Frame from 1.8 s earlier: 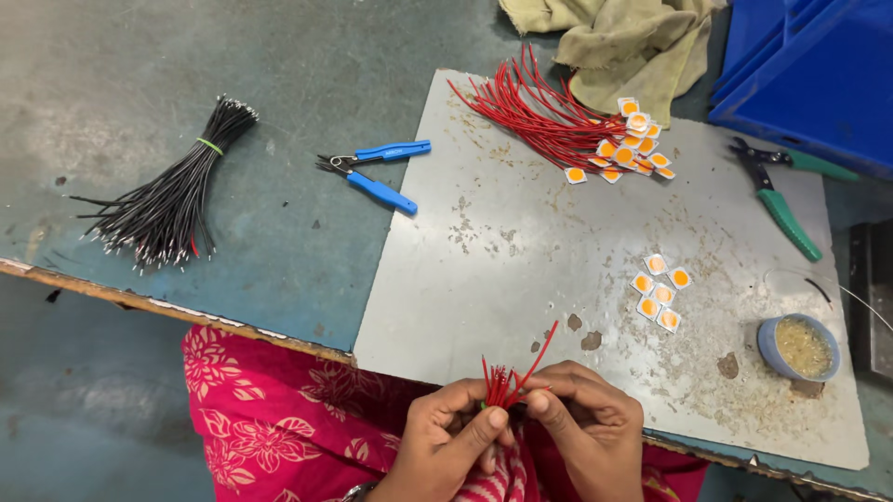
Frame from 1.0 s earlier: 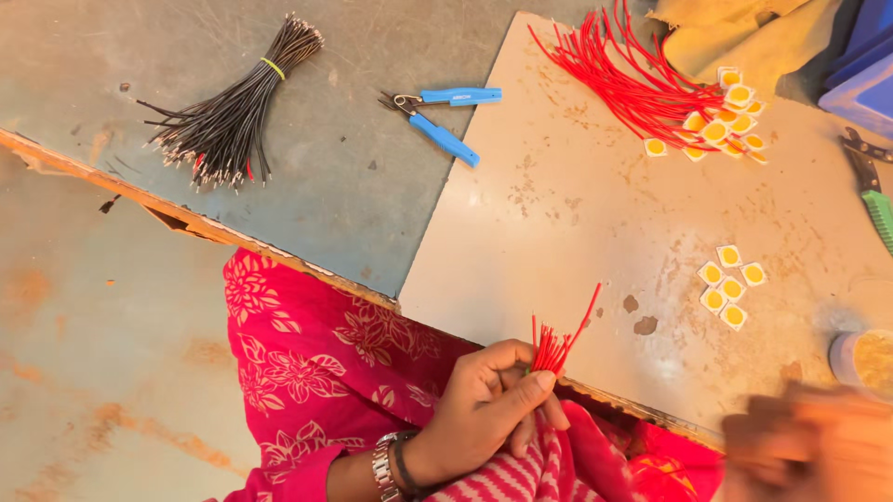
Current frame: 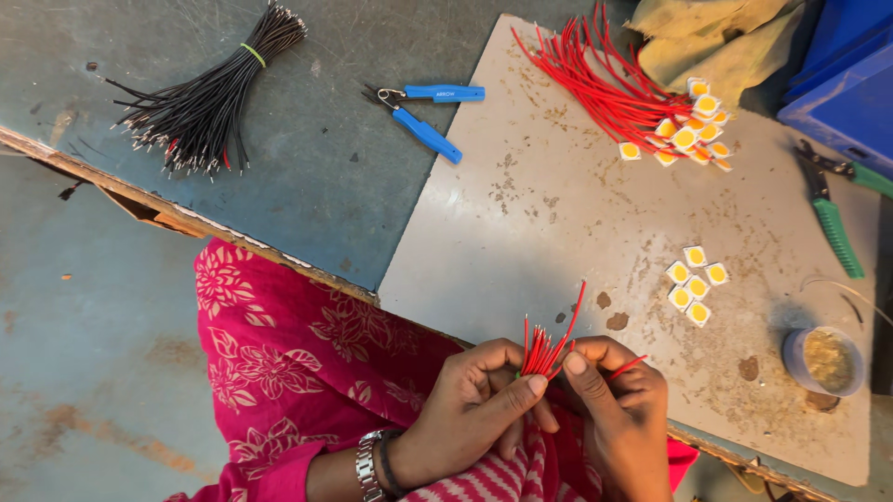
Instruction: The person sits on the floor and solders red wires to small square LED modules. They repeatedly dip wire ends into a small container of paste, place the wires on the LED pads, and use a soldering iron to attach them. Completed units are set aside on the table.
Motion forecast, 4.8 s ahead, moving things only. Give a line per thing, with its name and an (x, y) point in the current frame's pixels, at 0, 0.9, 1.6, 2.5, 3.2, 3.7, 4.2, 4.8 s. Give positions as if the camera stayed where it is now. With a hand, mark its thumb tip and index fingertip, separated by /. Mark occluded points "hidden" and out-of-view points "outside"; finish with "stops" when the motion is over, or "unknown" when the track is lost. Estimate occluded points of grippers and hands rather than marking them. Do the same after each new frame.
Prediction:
red wire bundle with green band: (534, 372) (551, 383) (546, 385) (557, 404) (554, 392) (550, 394) (543, 389) (548, 396)
small bunch of loose red wires: (624, 370) (667, 390) (701, 406) (624, 397) (625, 381) (785, 456) (714, 447) (635, 414)
left hand: (536, 379)/(545, 381) (547, 388)/(554, 391) (547, 395)/(557, 401) (547, 416)/(555, 439) (549, 402)/(561, 424) (550, 407)/(547, 425) (552, 403)/(550, 414) (549, 410)/(558, 419)
right hand: (575, 361)/(564, 360) (800, 381)/(779, 391) (759, 397)/(715, 394) (580, 399)/(579, 384) (625, 369)/(613, 367) outside (693, 448)/(676, 429) (576, 396)/(576, 375)

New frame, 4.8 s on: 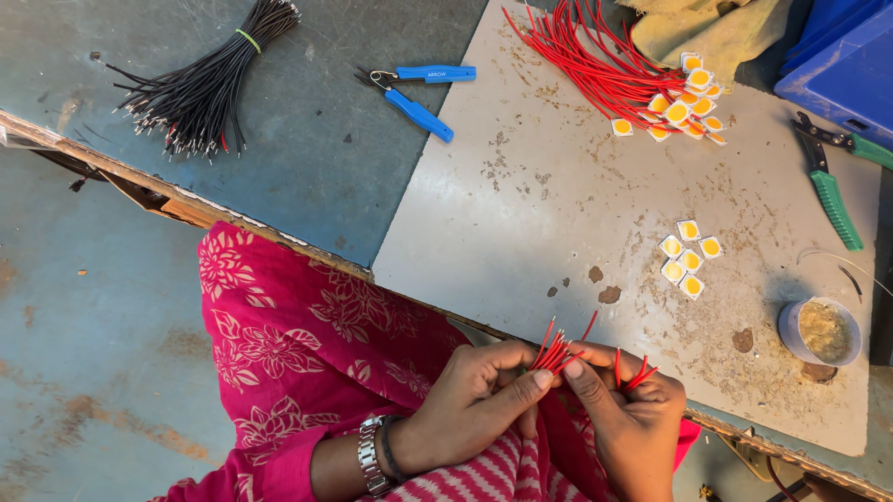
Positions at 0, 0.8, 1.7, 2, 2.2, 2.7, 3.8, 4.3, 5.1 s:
red wire bundle with green band: (544, 368) (553, 378) (300, 134) stops
small bunch of loose red wires: (631, 382) (698, 370) (654, 386) (687, 416) (713, 443) outside (628, 437) (614, 455) (590, 456)
left hand: (543, 377)/(553, 388) (559, 389)/(554, 407) (620, 394)/(630, 343) (641, 417)/(684, 404) (668, 461)/(701, 445) outside (618, 441)/(628, 443) (613, 455)/(606, 458) (610, 462)/(613, 458)
right hand: (572, 367)/(572, 347) (699, 360)/(687, 370) (649, 390)/(610, 374) (668, 409)/(627, 397) (703, 443)/(654, 426) outside (628, 450)/(623, 417) (616, 448)/(622, 431) (628, 448)/(631, 419)

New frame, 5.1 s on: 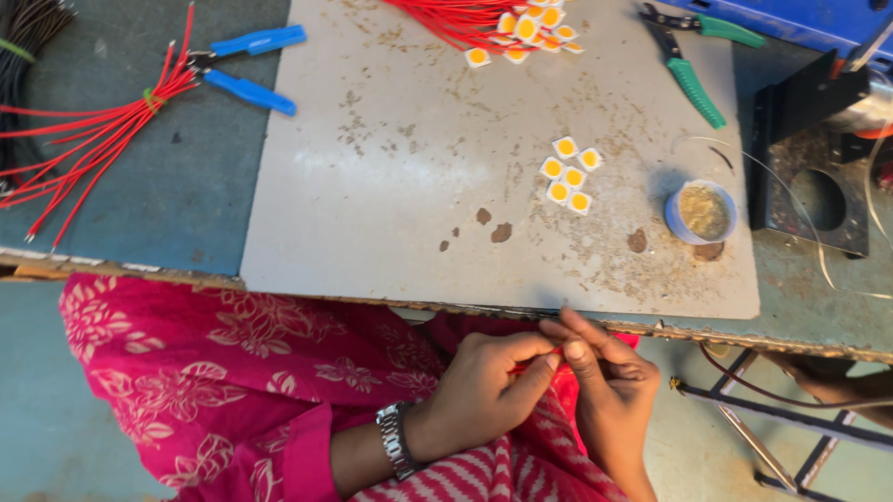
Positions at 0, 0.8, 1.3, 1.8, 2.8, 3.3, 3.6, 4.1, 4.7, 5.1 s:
small bunch of loose red wires: (537, 364) (652, 369) (639, 369) (704, 368) (556, 346) (533, 344) (324, 312) (448, 354) (466, 386) (462, 388)
small blue cup of flux paste: (700, 212) (700, 212) (700, 212) (700, 212) (700, 212) (700, 212) (700, 212) (586, 317) (551, 365) (544, 372)
left hand: (550, 361)/(554, 358) (598, 394)/(609, 375) (591, 384)/(601, 373) (668, 408)/(682, 364) (564, 349)/(572, 354) (541, 346)/(551, 351) (344, 296)/(350, 293) (453, 359)/(449, 360) (505, 384)/(484, 392) (512, 390)/(490, 393)
right hand: (572, 347)/(570, 320) (752, 339)/(736, 335) unknown

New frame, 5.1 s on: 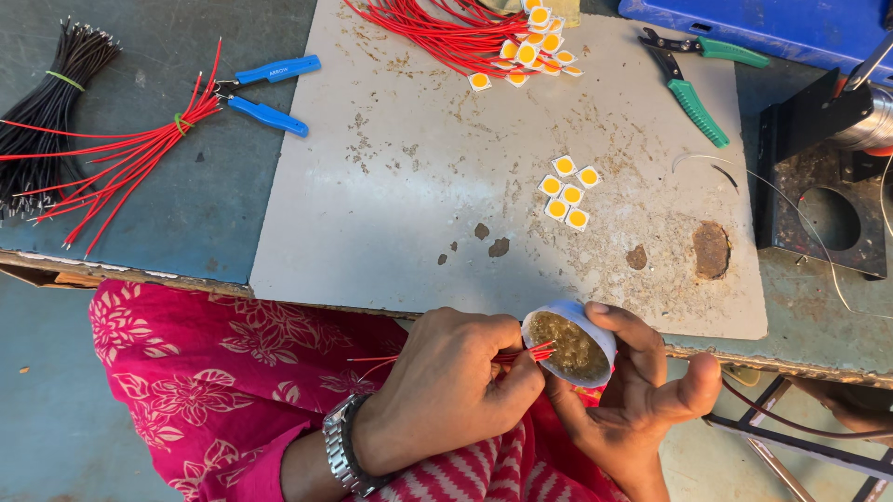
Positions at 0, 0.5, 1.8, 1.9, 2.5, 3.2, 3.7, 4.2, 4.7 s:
left hand: (534, 363)/(510, 367) (538, 365)/(511, 369) (522, 353)/(499, 357) (520, 351)/(503, 355) (508, 354)/(499, 358) (534, 371)/(514, 360) (529, 365)/(509, 357) (531, 368)/(509, 358) (521, 368)/(503, 360)
right hand: (550, 368)/(705, 359) (540, 371)/(688, 367) (565, 356)/(716, 350) (564, 357)/(719, 351) (564, 361)/(721, 355) (539, 376)/(698, 365) (544, 374)/(703, 358) (536, 377)/(691, 357) (541, 376)/(692, 356)

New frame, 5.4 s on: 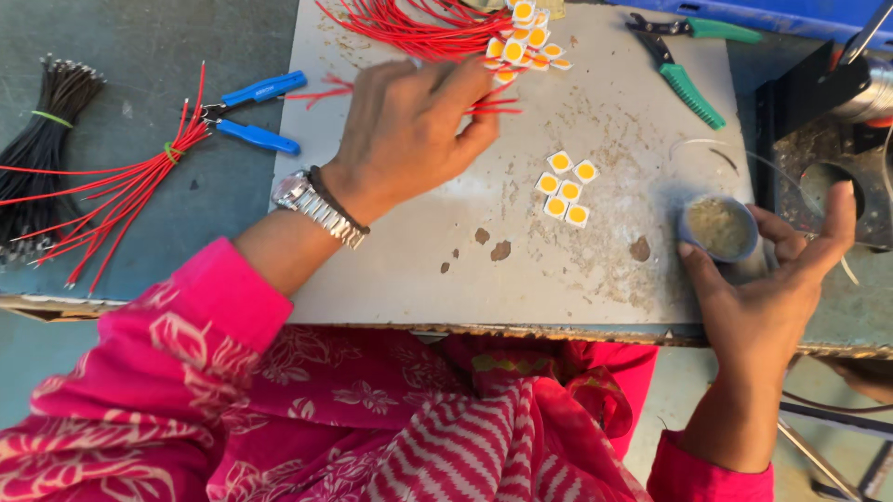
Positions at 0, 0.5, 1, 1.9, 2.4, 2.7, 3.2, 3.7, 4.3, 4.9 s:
small bunch of loose red wires: (412, 100) (406, 158) (423, 189) (431, 213) (411, 209) (428, 212) (436, 213) stops
small blue cup of flux paste: (719, 229) (688, 211) stops
blue-handled soldering iron: hidden hidden hidden hidden outside outside (729, 290) (661, 272) (660, 281) (646, 281)
square white and yellow LED module: (555, 206) (555, 206) (547, 251) (522, 251) (504, 253) (517, 250) (525, 248) stops
left hand: (485, 110)/(473, 102) (464, 191)/(452, 183) (478, 229)/(470, 223) (478, 262)/(492, 239) (466, 260)/(482, 237) (475, 260)/(478, 240) (477, 253)/(475, 240) (479, 251)/(468, 244) stops
right hand: (685, 256)/(838, 205) (574, 222)/(589, 191) (548, 251)/(577, 199) (562, 256)/(613, 203) outside unknown

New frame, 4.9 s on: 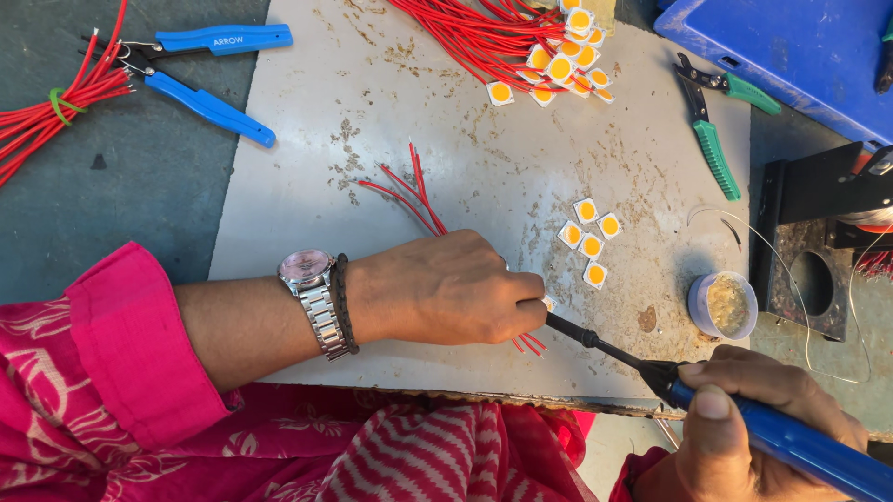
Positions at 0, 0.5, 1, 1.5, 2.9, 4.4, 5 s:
small bunch of loose red wires: (462, 259) (461, 259) (462, 260) (461, 259) (454, 265) (437, 264) (438, 264)
blue-handled soldering iron: (688, 389) (693, 391) (712, 396) (765, 383) (617, 307) (682, 428) (663, 411)
square white and yellow LED module: (547, 304) (545, 304) (546, 305) (546, 308) (529, 216) stops
square white and yellow LED module: (594, 275) (594, 275) (594, 275) (594, 275) (539, 315) (528, 322) (530, 322)
left hand: (505, 318)/(498, 311) (504, 318)/(494, 309) (506, 319)/(498, 310) (507, 317)/(502, 309) (502, 345)/(515, 323) (487, 338)/(505, 321) (488, 336)/(501, 323)
right hand: (707, 384)/(710, 376) (720, 389)/(722, 382) (746, 391)/(741, 396) (789, 380)/(777, 380) (536, 338)/(602, 314) (719, 436)/(709, 416) (678, 407)/(680, 390)

